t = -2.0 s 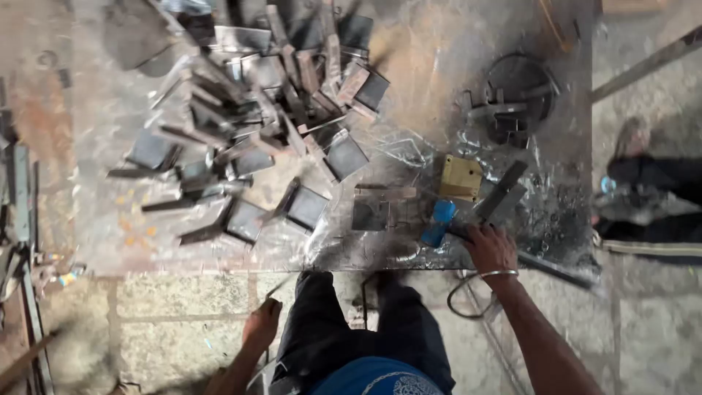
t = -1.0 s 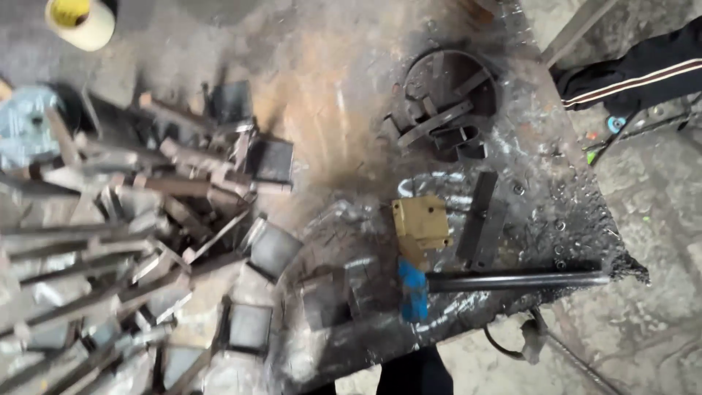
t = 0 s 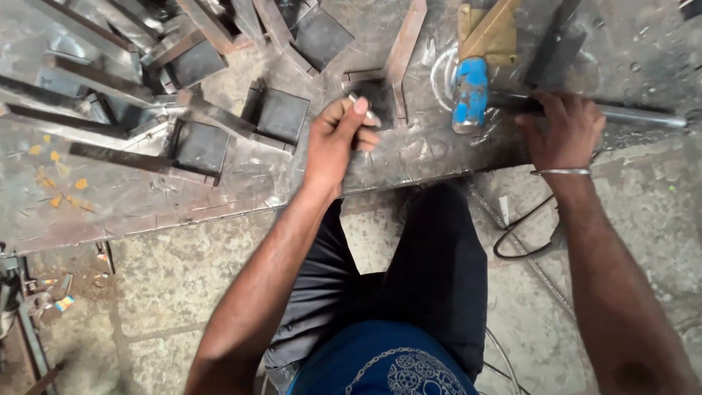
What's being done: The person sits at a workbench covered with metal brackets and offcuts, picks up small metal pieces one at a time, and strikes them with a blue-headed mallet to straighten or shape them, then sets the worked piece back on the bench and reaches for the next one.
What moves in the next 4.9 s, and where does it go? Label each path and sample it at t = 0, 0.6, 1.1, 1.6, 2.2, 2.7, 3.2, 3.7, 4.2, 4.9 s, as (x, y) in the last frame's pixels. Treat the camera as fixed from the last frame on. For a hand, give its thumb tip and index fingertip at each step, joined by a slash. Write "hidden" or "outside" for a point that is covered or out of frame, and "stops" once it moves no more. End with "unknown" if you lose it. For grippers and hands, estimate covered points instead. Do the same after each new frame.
blue-headed mallet: (516, 103) (505, 106) (506, 106) (504, 106) (505, 107) (506, 106) (506, 106) (499, 144) (494, 116) (487, 151)
small steel punch: (365, 111) (394, 107) (397, 108) (396, 105) (397, 105) (403, 107) (404, 109) (406, 115) (407, 118) (395, 96)
left hand: (363, 102)/(370, 120) (401, 114)/(395, 113) (404, 116)/(397, 119) (404, 111)/(398, 114) (403, 112)/(399, 112) (407, 115)/(403, 106) (406, 116)/(401, 109) (408, 125)/(406, 113) (408, 128)/(407, 116) (400, 104)/(395, 102)
right hand: (516, 120)/(535, 96) (514, 124)/(541, 99) (517, 125)/(543, 99) (519, 125)/(543, 100) (520, 126)/(544, 101) (517, 125)/(542, 100) (515, 123)/(531, 104) (503, 166)/(504, 177) (482, 145)/(495, 150) (484, 172)/(485, 187)

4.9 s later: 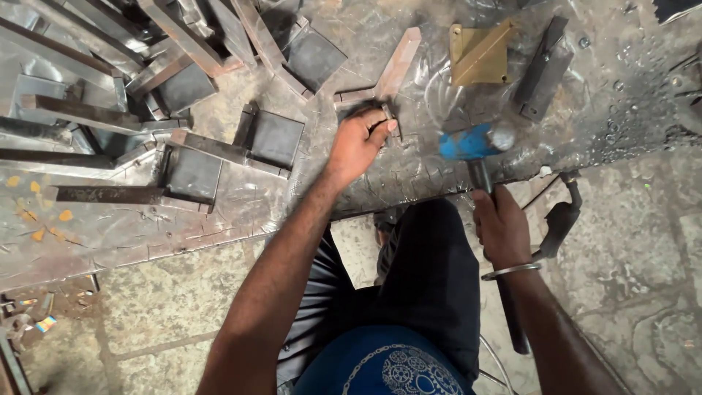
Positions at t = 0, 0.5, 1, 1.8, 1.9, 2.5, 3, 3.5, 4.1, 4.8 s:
blue-headed mallet: (480, 170) (469, 180) (468, 172) (521, 131) (505, 148) (488, 151) (488, 147) (486, 141) (485, 142) (489, 147)
steel bracket with square plate and angled arm: (375, 99) (375, 99) (375, 99) (375, 99) (375, 99) (375, 113) (401, 131) (410, 120) (394, 122) (394, 122)
small steel punch: (388, 116) (389, 121) (399, 126) (387, 114) (374, 107) (368, 40) outside (343, 42) (341, 80) hidden
left hand: (394, 124)/(389, 121) (395, 129)/(388, 125) (399, 138)/(397, 127) (391, 126)/(387, 116) (374, 116)/(373, 107) (421, 13)/(425, 30) outside (356, 41)/(363, 43) (351, 85)/(359, 101) (368, 163)/(364, 174)
right hand: (479, 191)/(480, 205) (465, 196)/(474, 211) (469, 190)/(472, 206) (514, 166)/(519, 175) (505, 167)/(520, 160) (482, 161)/(506, 143) (487, 158)/(510, 138) stops

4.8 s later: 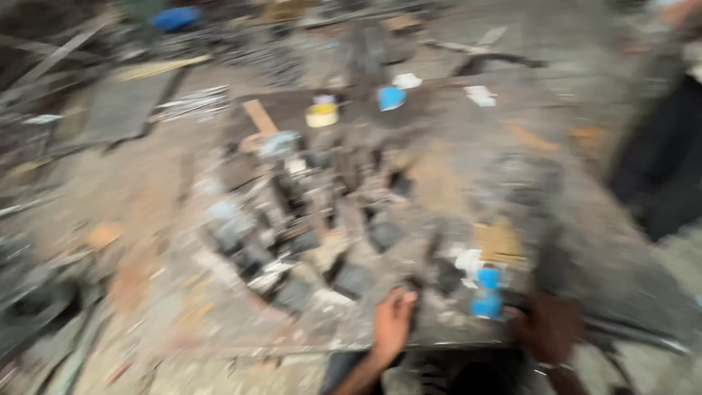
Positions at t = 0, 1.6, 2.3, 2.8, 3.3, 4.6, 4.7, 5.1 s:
blue-headed mallet: (513, 302) (533, 310) stops
small steel punch: hidden hidden hidden hidden hidden hidden (418, 311) (407, 302)
left hand: (412, 294)/(409, 304) (410, 318)/(398, 320) (424, 319)/(417, 307) (427, 320)/(419, 316) (429, 322)/(420, 320) (420, 320)/(418, 316) (419, 319)/(415, 317) (412, 306)/(408, 313)
right hand: (511, 309)/(531, 297) outside (408, 281)/(423, 260) (397, 189)/(403, 172) (380, 139)/(393, 126) (461, 393)/(467, 383) (451, 394)/(457, 382) outside

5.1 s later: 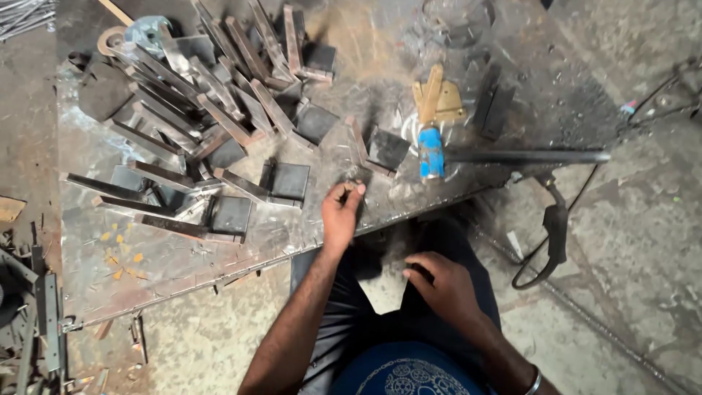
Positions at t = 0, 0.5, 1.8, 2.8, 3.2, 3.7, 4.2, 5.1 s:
blue-headed mallet: (466, 156) (466, 156) (464, 158) (464, 158) (465, 157) (465, 155) (452, 176) (438, 187)
small steel punch: (355, 184) (371, 134) (368, 162) (371, 161) (372, 161) (375, 162) (377, 169) (368, 165)
left hand: (362, 187)/(359, 194) (381, 141)/(378, 134) (374, 167)/(370, 166) (378, 166)/(374, 164) (379, 166)/(374, 162) (381, 166)/(377, 161) (380, 174)/(376, 167) (369, 169)/(370, 164)
right hand: (407, 273)/(410, 260) (444, 182)/(455, 165) (474, 155)/(481, 151) (474, 155)/(482, 152) (472, 153)/(482, 152) (464, 163)/(480, 148) (454, 196)/(463, 203) (449, 208)/(461, 212)

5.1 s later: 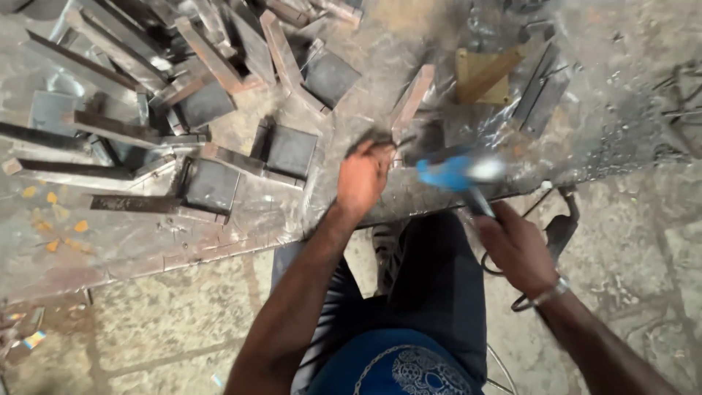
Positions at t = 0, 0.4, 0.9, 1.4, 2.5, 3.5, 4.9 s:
blue-headed mallet: (472, 195) (516, 189) (498, 189) (498, 191) (500, 189) (502, 186) (483, 193)
steel bracket with square plate and angled arm: (417, 123) (417, 123) (417, 123) (417, 123) (417, 123) (417, 123) (387, 121)
small steel punch: (389, 148) (354, 133) (327, 134) hidden (391, 142) (402, 148) (401, 146)
left hand: (390, 153)/(392, 147) (356, 143)/(365, 141) (337, 141)/(336, 138) (334, 125)/(323, 121) (397, 150)/(394, 145) (406, 157)/(403, 145) (404, 155)/(401, 147)
right hand: (482, 224)/(491, 228) (514, 208)/(509, 221) (494, 203)/(496, 218) (493, 205)/(493, 219) (494, 201)/(491, 216) (500, 203)/(497, 217) (482, 210)/(484, 227)

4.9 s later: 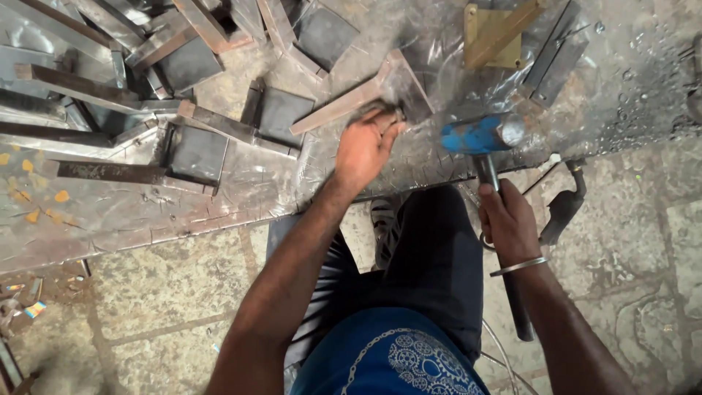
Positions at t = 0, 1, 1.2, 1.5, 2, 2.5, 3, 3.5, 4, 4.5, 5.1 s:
blue-headed mallet: (485, 167) (512, 129) (512, 128) (512, 128) (513, 129) (513, 129) (500, 151) (497, 155) (505, 144) (515, 136) (510, 131)
steel bracket with square plate and angled arm: (384, 88) (414, 105) (422, 111) (409, 95) (409, 95) (409, 95) (409, 95) (409, 95) (409, 95) (409, 95) outside
small steel punch: (398, 116) (397, 115) (397, 115) (396, 115) (397, 125) (403, 125) (406, 129) (410, 131) (396, 125) (368, 131) hidden
left hand: (402, 126)/(398, 117) (386, 102)/(387, 92) (425, 79)/(431, 70) (406, 125)/(407, 115) (403, 133)/(399, 126) (408, 133)/(402, 126) (404, 142)/(405, 125) (408, 142)/(407, 127) (400, 140)/(397, 130) (389, 125)/(377, 112) (348, 185)/(343, 176)
right hand: (483, 184)/(484, 202) (512, 144)/(532, 133) (512, 143)/(532, 135) (515, 143)/(531, 132) (515, 145)/(532, 134) (516, 145)/(533, 135) (499, 168)/(514, 177) (487, 172)/(502, 166) (508, 165)/(528, 166) (481, 128)/(504, 101) outside

